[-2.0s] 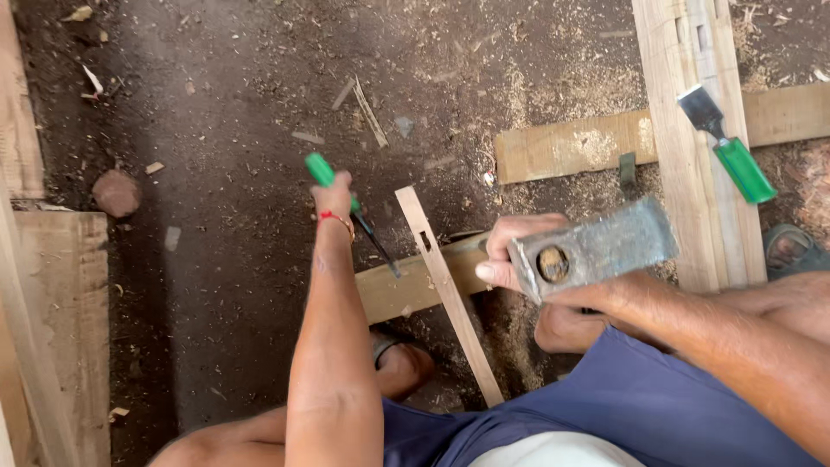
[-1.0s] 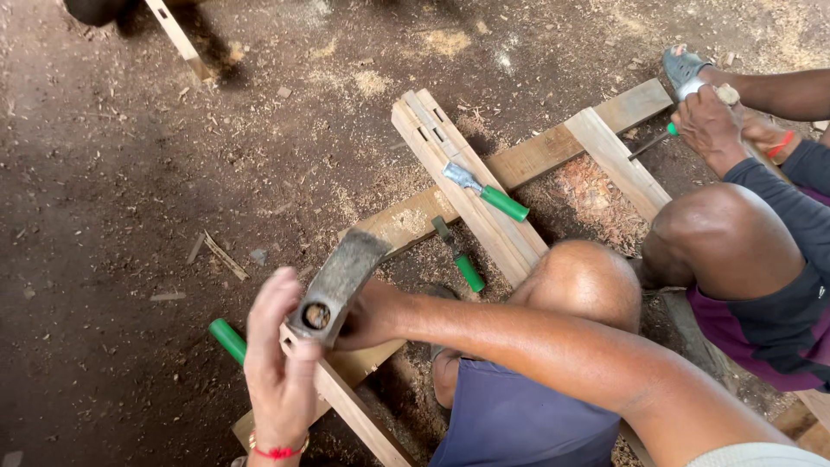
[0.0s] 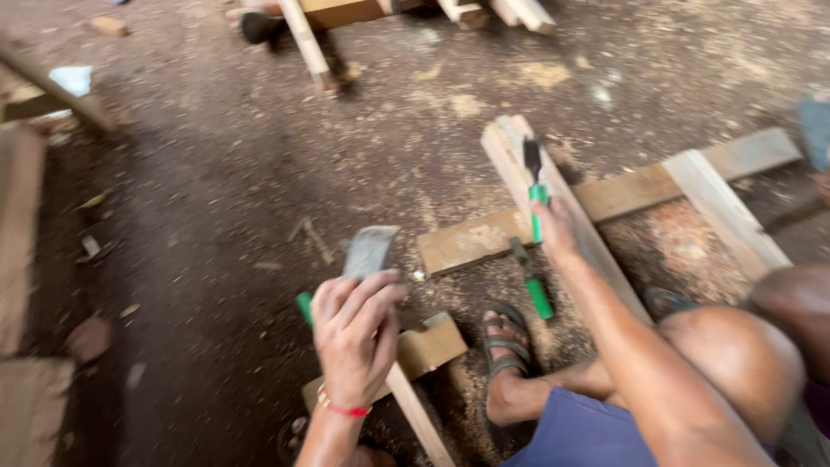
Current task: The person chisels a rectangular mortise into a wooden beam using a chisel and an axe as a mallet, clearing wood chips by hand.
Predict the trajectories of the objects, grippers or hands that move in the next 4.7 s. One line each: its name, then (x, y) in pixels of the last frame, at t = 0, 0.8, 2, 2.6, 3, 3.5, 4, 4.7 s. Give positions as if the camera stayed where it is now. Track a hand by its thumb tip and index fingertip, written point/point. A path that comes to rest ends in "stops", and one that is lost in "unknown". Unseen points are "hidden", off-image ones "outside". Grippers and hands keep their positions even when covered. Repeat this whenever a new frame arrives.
steel adze with dark wooden handle: (368, 259) (409, 269) (487, 289) (485, 285) (485, 280) (484, 283) stops
wide chisel with green handle: (537, 191) (395, 349) (344, 308) (380, 321) (386, 322) stops
left hand: (386, 309)/(397, 289) (425, 353)/(421, 339) (376, 320)/(365, 298) (399, 342)/(399, 311) (402, 344)/(405, 314) stops
right hand: (531, 204)/(533, 201) (432, 318)/(420, 296) (427, 322)/(437, 323) (427, 321)/(438, 321) (427, 314)/(439, 317) (426, 318)/(438, 320) (426, 321)/(438, 322) (424, 326)/(437, 327)

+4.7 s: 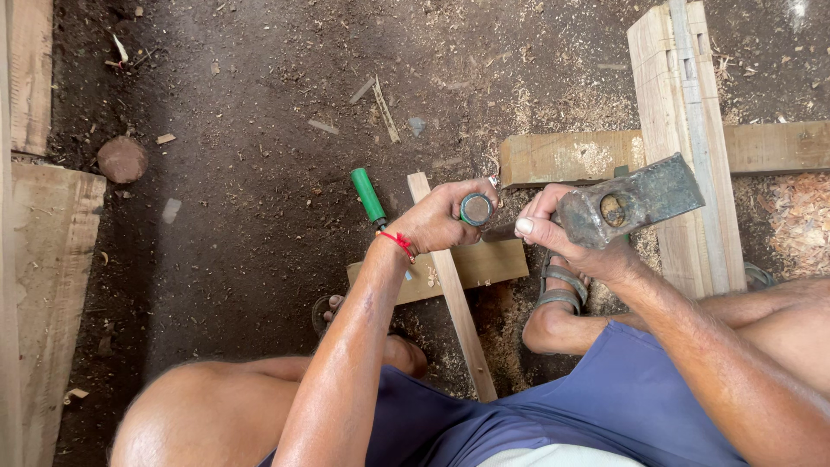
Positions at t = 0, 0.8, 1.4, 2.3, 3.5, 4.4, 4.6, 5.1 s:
steel adze with dark wooden handle: (622, 204) (609, 222) (537, 199) (510, 201) (544, 208) (671, 144) (663, 150) (647, 161)
wide chisel with green handle: (475, 209) (472, 209) (457, 212) hidden hidden (468, 212) (468, 213) (465, 220)
left hand: (475, 239)/(494, 209) (471, 239)/(489, 213) (468, 239)/(488, 208) (460, 246)/(476, 216) (468, 237)/(474, 204) (480, 238)/(484, 213) (478, 240)/(484, 216) (476, 247)/(480, 223)
right hand: (523, 226)/(537, 232) (509, 243)/(526, 248) (518, 224)/(519, 206) (504, 222)/(507, 212) (514, 222)/(513, 203) (580, 188)/(601, 176) (570, 196)/(590, 185) (540, 202)/(556, 195)

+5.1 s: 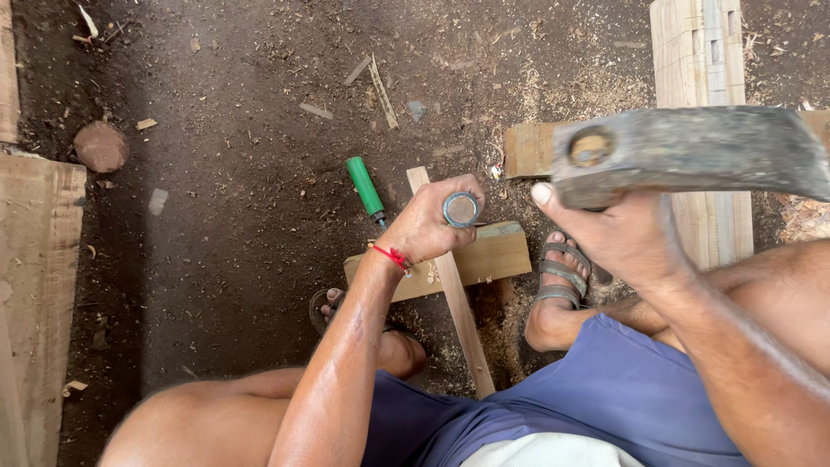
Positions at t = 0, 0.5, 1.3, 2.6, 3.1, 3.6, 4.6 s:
steel adze with dark wooden handle: (661, 153) (537, 201) (525, 211) (662, 120) (633, 127) (550, 172) (576, 184)
wide chisel with green handle: (460, 209) (445, 211) hidden (448, 180) (458, 191) (450, 201) (450, 212)
left hand: (472, 238)/(477, 212) (470, 237)/(483, 195) (471, 237)/(473, 208) (469, 204)/(470, 178) (471, 218)/(475, 193) (468, 227)/(480, 193) (456, 234)/(466, 205)
right hand: (540, 196)/(557, 188) (507, 229)/(503, 187) (487, 224)/(486, 218) (553, 166)/(569, 150) (535, 178)/(546, 161) (502, 203)/(497, 183) (510, 194)/(510, 174)

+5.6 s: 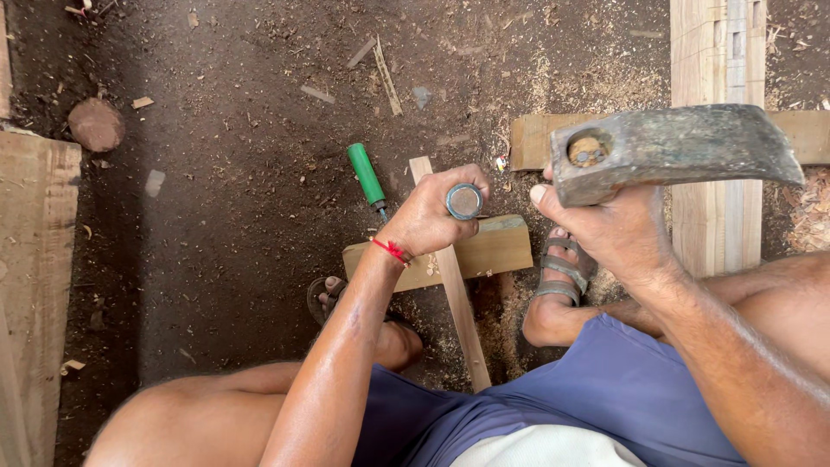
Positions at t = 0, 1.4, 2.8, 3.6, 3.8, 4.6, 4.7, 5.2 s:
steel adze with dark wooden handle: (648, 150) (527, 208) (647, 147) (534, 192) (532, 192) (489, 211) (521, 211) (626, 168)
wide chisel with green handle: (463, 201) (440, 210) (453, 196) (442, 201) hidden hidden hidden (448, 179)
left hand: (471, 228)/(481, 201) (476, 227)/(484, 189) (466, 224)/(472, 202) (472, 222)/(486, 185) (474, 224)/(485, 184) (475, 223)/(477, 192) (474, 225)/(470, 202) (467, 214)/(476, 185)
right hand: (540, 193)/(556, 180) (490, 217)/(492, 199) (530, 184)/(549, 169) (504, 216)/(497, 193) (502, 222)/(491, 204) (493, 226)/(486, 206) (489, 234)/(482, 213) (527, 191)/(544, 162)

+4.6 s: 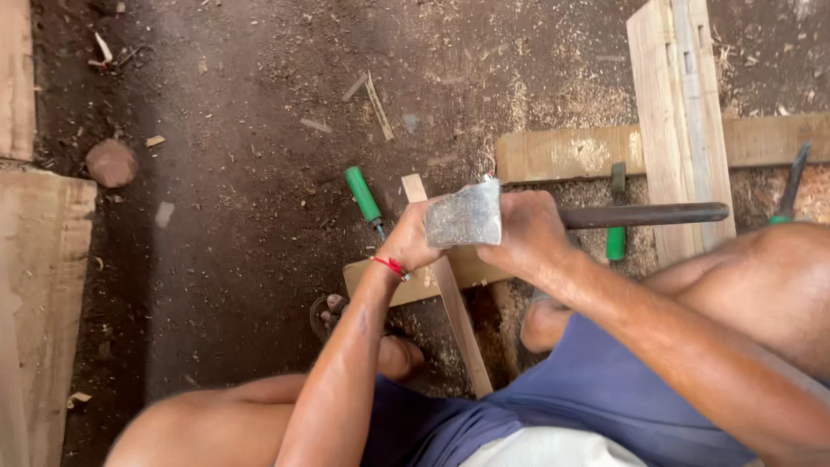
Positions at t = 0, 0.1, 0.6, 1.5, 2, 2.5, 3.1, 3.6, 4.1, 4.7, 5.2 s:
steel adze with dark wooden handle: (477, 217) (507, 214) (593, 167) (572, 174) (526, 217) (516, 199) (608, 225) (601, 227) (610, 214) (606, 215) (603, 216)
wide chisel with green handle: hidden hidden (437, 190) (448, 218) (438, 215) (430, 211) (390, 194) (401, 229) stops
left hand: (466, 231)/(466, 202) (466, 233)/(462, 212) (457, 220)/(463, 193) (457, 236)/(463, 216) (465, 241)/(466, 214) (457, 234)/(461, 209) (421, 204)/(397, 171) (425, 241)/(415, 225) (423, 243)/(417, 224) stops
right hand: (481, 230)/(474, 212) (478, 238)/(471, 219) (508, 194)/(520, 167) (497, 213)/(511, 188) (486, 232)/(474, 203) (474, 224)/(476, 205) (511, 236)/(524, 221) (506, 247)/(517, 241) (514, 232)/(523, 231) (510, 236)/(520, 233) (506, 240)/(517, 236)

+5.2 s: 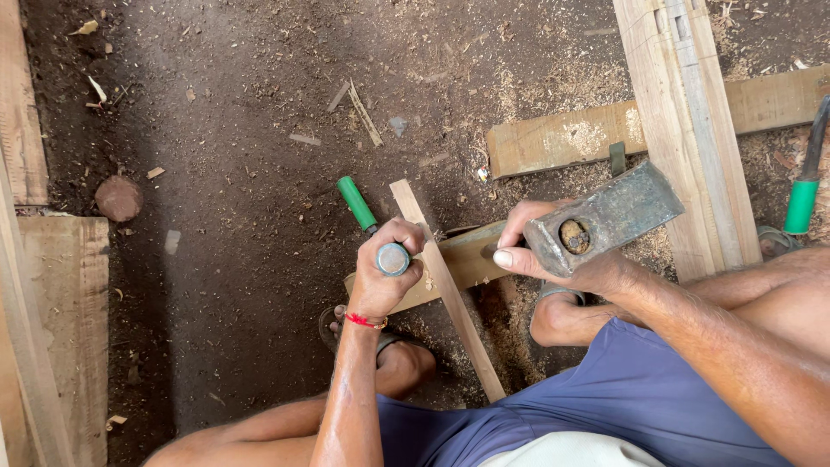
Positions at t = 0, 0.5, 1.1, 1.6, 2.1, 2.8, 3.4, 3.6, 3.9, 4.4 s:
steel adze with dark wooden handle: (597, 223) (583, 225) (433, 229) (455, 229) (458, 256) (447, 273) (429, 252) (471, 282) (443, 229) (540, 248)
wide chisel with green handle: (393, 258) (393, 251) hidden hidden hidden hidden hidden hidden hidden (379, 233)
left hand: (420, 269)/(410, 254) (420, 265)/(411, 250) (440, 252)/(426, 217) (438, 249)/(422, 216) (442, 253)/(432, 222) (438, 253)/(428, 230) (442, 241)/(437, 231) (444, 243)/(438, 230) (441, 239)/(437, 216) (407, 237)/(396, 225)
right hand: (497, 259)/(510, 252) (486, 267)/(489, 259) (460, 243)/(453, 222) (460, 242)/(459, 231) (455, 254)/(459, 247) (446, 257)/(462, 249) (474, 240)/(460, 231) (447, 274)/(468, 255) (456, 241)/(450, 219) (460, 257)/(482, 256)

